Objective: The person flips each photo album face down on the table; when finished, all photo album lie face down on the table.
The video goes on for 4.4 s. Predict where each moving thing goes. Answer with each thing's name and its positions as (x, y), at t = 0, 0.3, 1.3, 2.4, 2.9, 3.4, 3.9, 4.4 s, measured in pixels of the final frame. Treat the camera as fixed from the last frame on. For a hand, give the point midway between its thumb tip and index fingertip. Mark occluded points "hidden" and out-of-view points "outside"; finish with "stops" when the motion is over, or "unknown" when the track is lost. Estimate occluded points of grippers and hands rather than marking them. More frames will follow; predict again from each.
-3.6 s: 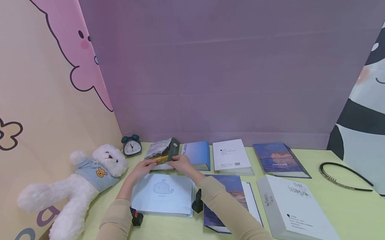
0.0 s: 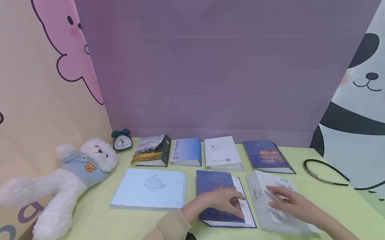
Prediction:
large thick white photo album: (280, 202) (280, 202) (278, 202) (276, 194) (274, 190) (276, 187) (286, 189) (292, 192)
left hand: (251, 203) (245, 212) (266, 200) (265, 184) (270, 180) (271, 178) (281, 193) (285, 202)
right hand: (271, 192) (273, 199) (277, 209) (282, 194) (284, 188) (288, 186) (304, 181) (319, 185)

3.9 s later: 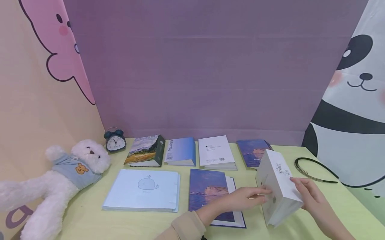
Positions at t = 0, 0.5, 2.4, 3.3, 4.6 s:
large thick white photo album: (277, 187) (284, 191) (278, 195) stops
left hand: (273, 192) (277, 200) (266, 197) (236, 180) (202, 184)
right hand: (295, 179) (310, 183) (300, 189) (271, 180) (228, 200)

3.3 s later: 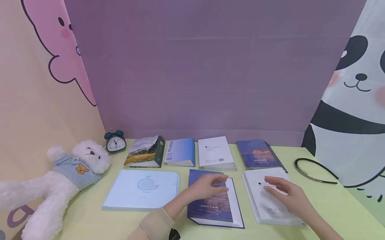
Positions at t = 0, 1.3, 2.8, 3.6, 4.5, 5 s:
purple photo album with sea cliff cover: (214, 198) (211, 197) (208, 194) (213, 188) (212, 180) (219, 181)
left hand: (235, 181) (201, 185) (201, 188) (204, 176) (212, 175) (218, 179)
right hand: (269, 180) (227, 200) (218, 201) (211, 188) (222, 171) (228, 175)

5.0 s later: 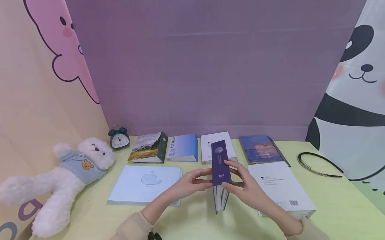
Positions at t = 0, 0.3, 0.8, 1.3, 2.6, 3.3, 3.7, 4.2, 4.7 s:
purple photo album with sea cliff cover: (221, 175) (224, 176) (226, 181) (222, 187) stops
left hand: (220, 174) (221, 175) (223, 186) (216, 190) (208, 187) (208, 186) (203, 179) (183, 172) (155, 168)
right hand: (229, 170) (235, 169) (245, 169) (243, 180) (239, 188) (238, 188) (232, 176) (204, 173) (177, 173)

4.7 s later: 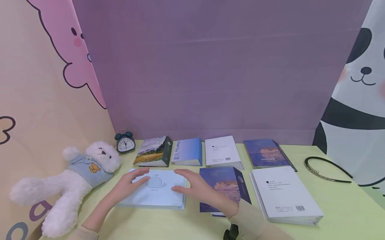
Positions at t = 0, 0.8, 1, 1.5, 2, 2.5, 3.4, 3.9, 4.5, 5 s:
light blue whale photo album: (151, 189) (151, 189) (152, 188) (151, 188) (152, 186) (153, 185) (155, 183) (165, 180) (159, 169) (160, 177)
left hand: (160, 171) (138, 177) (136, 178) (133, 177) (135, 171) (131, 161) (145, 159) (158, 170) (159, 171) (158, 179)
right hand: (181, 176) (154, 188) (152, 192) (149, 196) (146, 188) (144, 174) (157, 157) (166, 155) (177, 146) (182, 155)

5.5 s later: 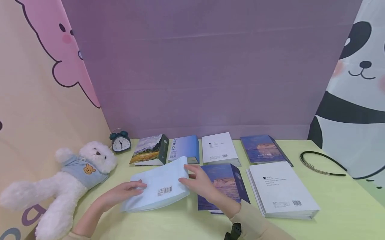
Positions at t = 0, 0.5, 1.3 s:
right hand: (189, 170) (191, 182) (192, 188)

